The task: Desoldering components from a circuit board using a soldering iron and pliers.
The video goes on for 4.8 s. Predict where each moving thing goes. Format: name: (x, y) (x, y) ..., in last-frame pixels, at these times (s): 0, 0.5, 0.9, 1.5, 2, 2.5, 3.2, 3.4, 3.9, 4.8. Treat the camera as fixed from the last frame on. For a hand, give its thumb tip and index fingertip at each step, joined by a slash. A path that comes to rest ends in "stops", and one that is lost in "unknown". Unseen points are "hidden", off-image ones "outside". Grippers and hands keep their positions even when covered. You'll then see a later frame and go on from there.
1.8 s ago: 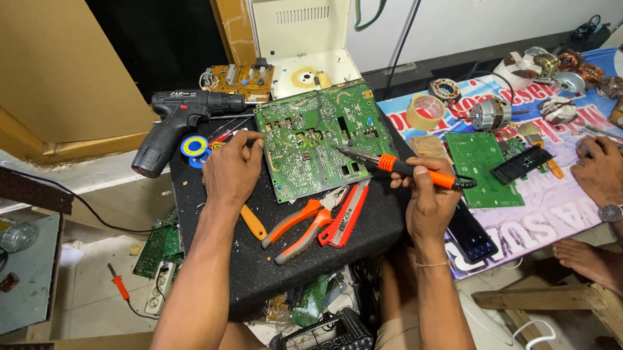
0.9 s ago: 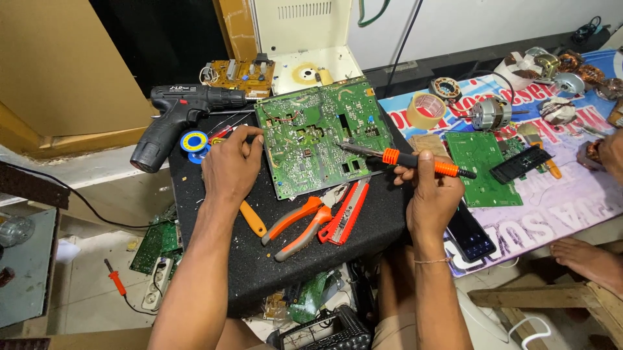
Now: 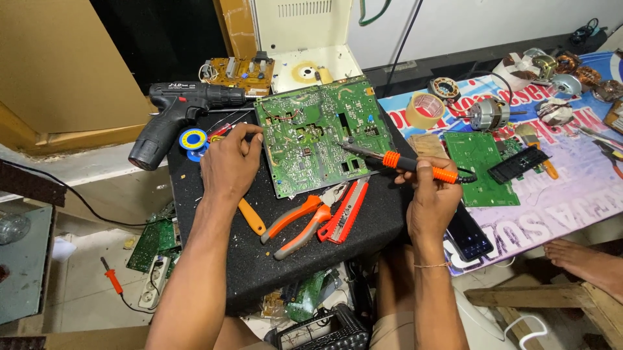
orange and black soldering iron: (403, 162) (402, 165) (401, 168) (398, 170) (396, 170) (397, 169) (397, 171) stops
right hand: (422, 159)/(419, 159) (420, 165)/(418, 162) (416, 169)/(416, 167) (412, 175)/(416, 172) (412, 179)/(414, 176) (413, 173)/(414, 170) (414, 170)/(412, 179) (413, 170)/(411, 179) (410, 171)/(408, 177) (410, 177)/(412, 181)

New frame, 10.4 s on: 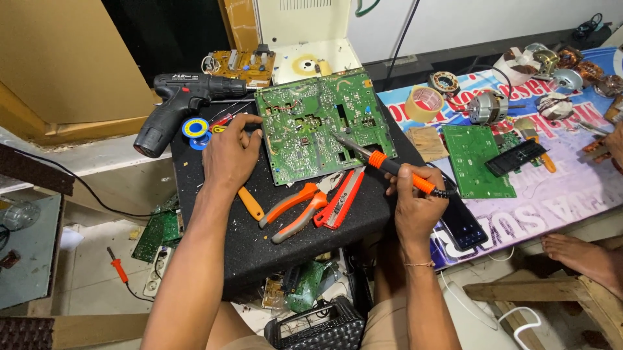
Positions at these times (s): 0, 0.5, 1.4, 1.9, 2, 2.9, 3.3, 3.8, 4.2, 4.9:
right hand: (403, 165)/(403, 172) (379, 166)/(389, 166) (398, 183)/(393, 181) (400, 180)/(392, 182) (401, 181)/(393, 183) (401, 180)/(394, 183) (399, 179)/(394, 186) (394, 182)/(392, 185) (390, 181)/(390, 192) (400, 180)/(396, 194)

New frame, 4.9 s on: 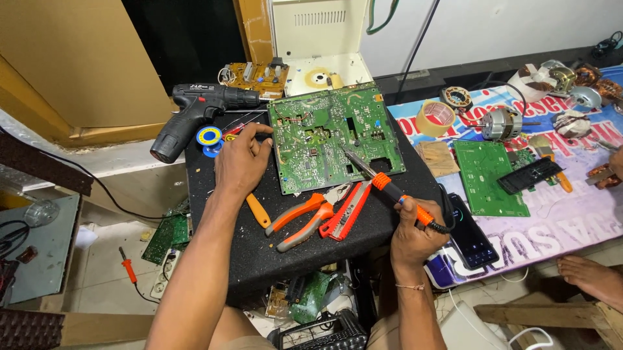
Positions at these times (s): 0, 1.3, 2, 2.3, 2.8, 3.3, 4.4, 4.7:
left hand: (265, 145)/(268, 136) (265, 146)/(269, 137) (266, 147)/(268, 137) (266, 146)/(269, 136) (276, 143)/(266, 129) stops
right hand: (407, 195)/(403, 209) (412, 191)/(407, 203) (409, 191)/(407, 197) (390, 192)/(406, 190) (392, 189)/(400, 188) (394, 189)/(401, 189) (393, 190)/(400, 193) (391, 188)/(398, 192)

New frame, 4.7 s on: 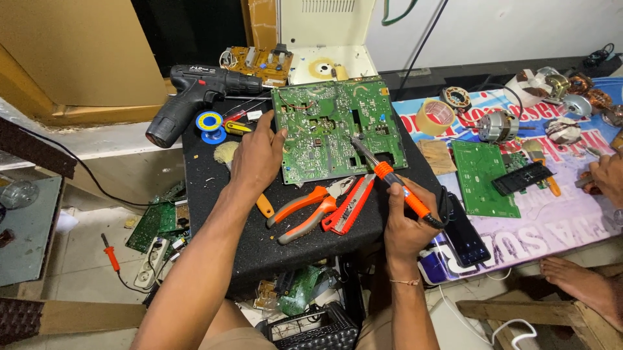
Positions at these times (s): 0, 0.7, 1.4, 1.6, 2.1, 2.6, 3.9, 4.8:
right hand: (395, 182)/(401, 186) (391, 182)/(400, 185) (394, 186)/(401, 189) (397, 188)/(401, 191) (396, 187)/(403, 189) (393, 188)/(400, 190) (389, 190)/(400, 191) (392, 194)/(402, 192)

